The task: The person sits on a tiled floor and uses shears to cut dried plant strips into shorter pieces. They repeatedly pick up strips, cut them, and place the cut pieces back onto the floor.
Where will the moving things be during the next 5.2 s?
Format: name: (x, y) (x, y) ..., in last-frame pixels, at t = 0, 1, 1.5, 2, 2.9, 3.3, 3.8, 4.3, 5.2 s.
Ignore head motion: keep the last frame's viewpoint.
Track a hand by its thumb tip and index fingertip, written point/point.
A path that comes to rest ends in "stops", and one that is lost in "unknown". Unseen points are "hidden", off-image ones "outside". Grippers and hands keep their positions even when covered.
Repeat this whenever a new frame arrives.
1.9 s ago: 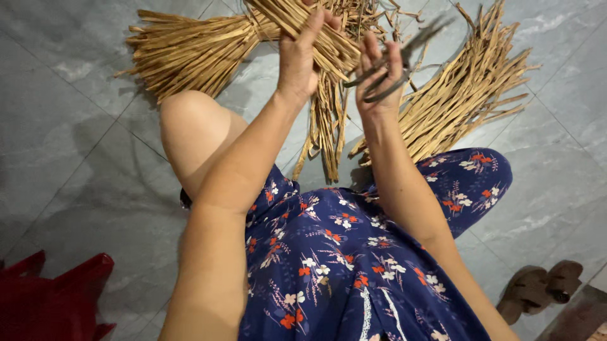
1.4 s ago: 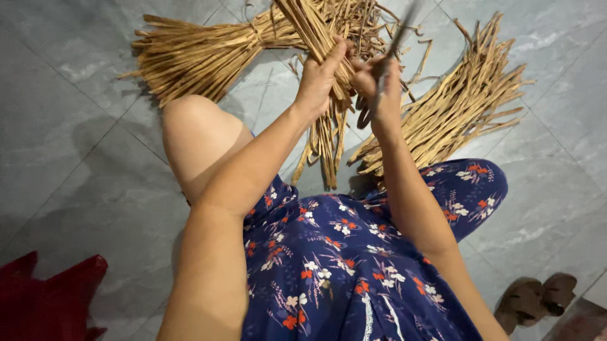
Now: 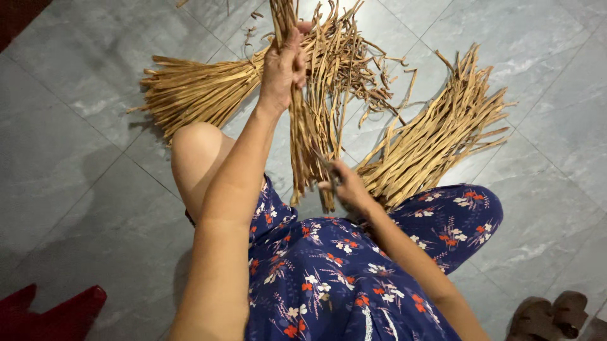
metal shears: (329, 169) (417, 102) (416, 102) (427, 97) (392, 105) (390, 105) (391, 107) (411, 100) (462, 92)
bunch of dried plant strips: (295, 81) (329, 82) (324, 83) (325, 81) (331, 84) (330, 73) (336, 76) (329, 71) (342, 85)
left hand: (295, 33)/(312, 31) (344, 86)/(347, 85) (339, 84)/(332, 91) (339, 87)/(330, 92) (342, 93)/(338, 90) (337, 73)/(331, 90) (341, 81)/(336, 81) (333, 74)/(328, 64) (335, 93)/(339, 76)
right hand: (321, 185)/(329, 165) (401, 104)/(405, 93) (400, 105)/(403, 101) (415, 96)/(414, 91) (374, 116)/(384, 97) (374, 115)/(384, 103) (373, 115)/(383, 103) (392, 104)/(400, 95) (450, 89)/(452, 82)

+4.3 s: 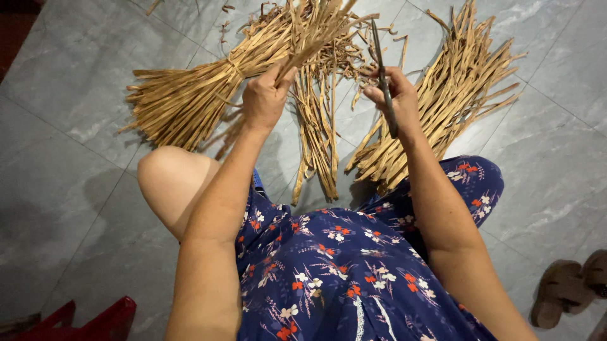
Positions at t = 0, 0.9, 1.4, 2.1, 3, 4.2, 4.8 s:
metal shears: (384, 81) (438, 62) (449, 59) (393, 71) (360, 82) (441, 90) outside
bunch of dried plant strips: (289, 66) (304, 79) (301, 77) (275, 60) (284, 89) (418, 103) (456, 110)
left hand: (293, 68)/(287, 58) (299, 89)/(299, 70) (296, 87)/(294, 71) (282, 65)/(287, 64) (279, 63)/(302, 69) (413, 147)/(397, 89) (458, 122)/(451, 97)
right hand: (364, 89)/(373, 76) (423, 62)/(427, 52) (428, 57)/(434, 54) (380, 77)/(383, 65) (346, 97)/(351, 75) (426, 73)/(439, 59) outside

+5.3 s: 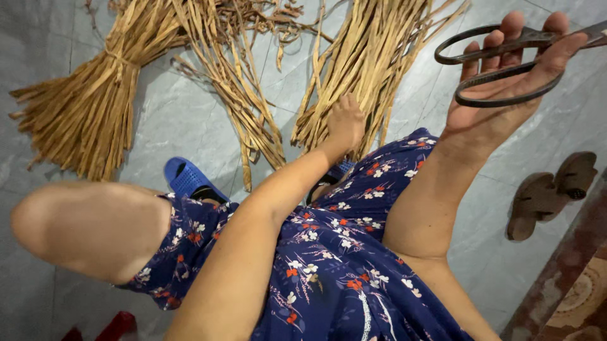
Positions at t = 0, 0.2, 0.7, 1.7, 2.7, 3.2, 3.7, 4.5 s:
metal shears: (524, 55) (508, 45) (468, 33) (376, 28) (194, 111) (216, 104) (166, 134) (165, 158)
bunch of dried plant strips: (239, 99) (239, 99) (244, 104) (176, 109) (135, 125) (114, 129) (160, 109) (131, 124)
left hand: (362, 116)/(349, 92) (362, 130)/(348, 94) (251, 103)/(231, 99) (180, 115)/(175, 108) (42, 154)/(73, 144) (14, 152)/(33, 140) (137, 128)/(132, 114) (9, 145)/(38, 143)
right hand: (565, 66)/(550, 33) (556, 55)/(540, 25) (500, 36)/(483, 18) (405, 10)/(381, 6) (159, 135)/(173, 103) (185, 121)/(194, 97) (155, 159)/(151, 130) (162, 189)/(158, 164)

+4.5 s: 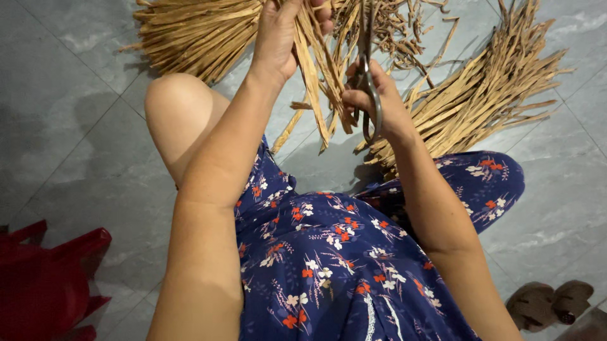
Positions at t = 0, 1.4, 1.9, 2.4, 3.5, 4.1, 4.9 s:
metal shears: (366, 72) (369, 87) (412, 79) (420, 84) (382, 76) (409, 68) (403, 67)
bunch of dried plant strips: (313, 47) (280, 30) (328, 21) (413, 50) (323, 16) (328, 29) (320, 34)
right hand: (343, 94)/(350, 75) (349, 98)/(353, 89) (391, 84)/(394, 85) (404, 74)/(403, 80) (388, 65)/(375, 69) (380, 66)/(402, 51) (376, 71)/(390, 57)

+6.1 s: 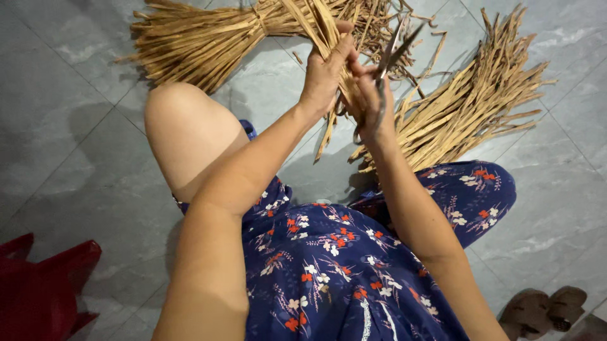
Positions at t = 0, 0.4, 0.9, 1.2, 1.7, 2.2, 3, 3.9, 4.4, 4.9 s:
metal shears: (381, 78) (361, 89) (327, 127) (357, 112) (380, 92) (414, 73) (457, 67) (426, 66) (345, 91) (397, 69)
bunch of dried plant strips: (327, 43) (322, 43) (296, 43) (274, 30) (312, 35) (337, 47) (304, 32) (293, 38) (294, 43) (285, 37)
left hand: (348, 38)/(352, 26) (337, 34)/(346, 47) outside outside (328, 46)/(330, 41) (336, 57)/(335, 45) (316, 48)/(315, 48) (301, 36)/(317, 51) (303, 33)/(321, 52) (296, 34)/(310, 50)
right hand: (360, 75)/(362, 75) (335, 95)/(346, 88) (312, 136)/(319, 127) (337, 107)/(344, 98) (358, 97)/(373, 73) (389, 77)/(402, 57) (437, 58)/(438, 56) (411, 66)/(407, 65) (342, 93)/(328, 89) (376, 68)/(383, 62)

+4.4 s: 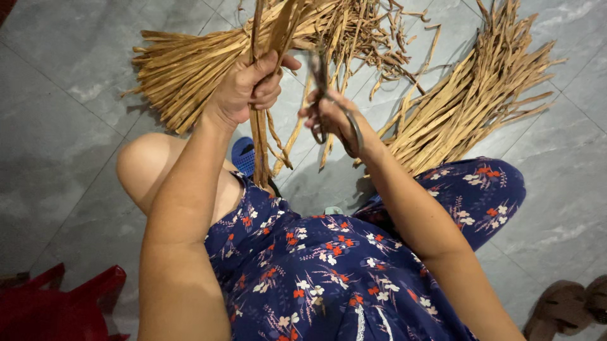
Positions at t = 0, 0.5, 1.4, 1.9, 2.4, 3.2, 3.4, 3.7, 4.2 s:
metal shears: (326, 100) (378, 71) (360, 81) (410, 69) (426, 70) (446, 62) (447, 61) (412, 68) (458, 62)
bunch of dried plant strips: (264, 64) (255, 60) (258, 64) (255, 62) (274, 51) (255, 55) (240, 48) (240, 46) (238, 51)
left hand: (269, 55)/(293, 68) (264, 56)/(283, 68) (272, 62)/(287, 73) (272, 69)/(275, 67) (267, 73)/(266, 68) (241, 85)/(243, 69) (227, 79)/(229, 66) (220, 84)/(211, 90) (214, 79)/(215, 75)
right hand: (322, 103)/(311, 100) (355, 73)/(364, 66) (349, 86)/(347, 85) (386, 67)/(394, 58) (396, 64)/(416, 54) (436, 53)/(430, 54) (446, 48)/(430, 56) (425, 73)/(393, 66) (444, 52)/(449, 41)

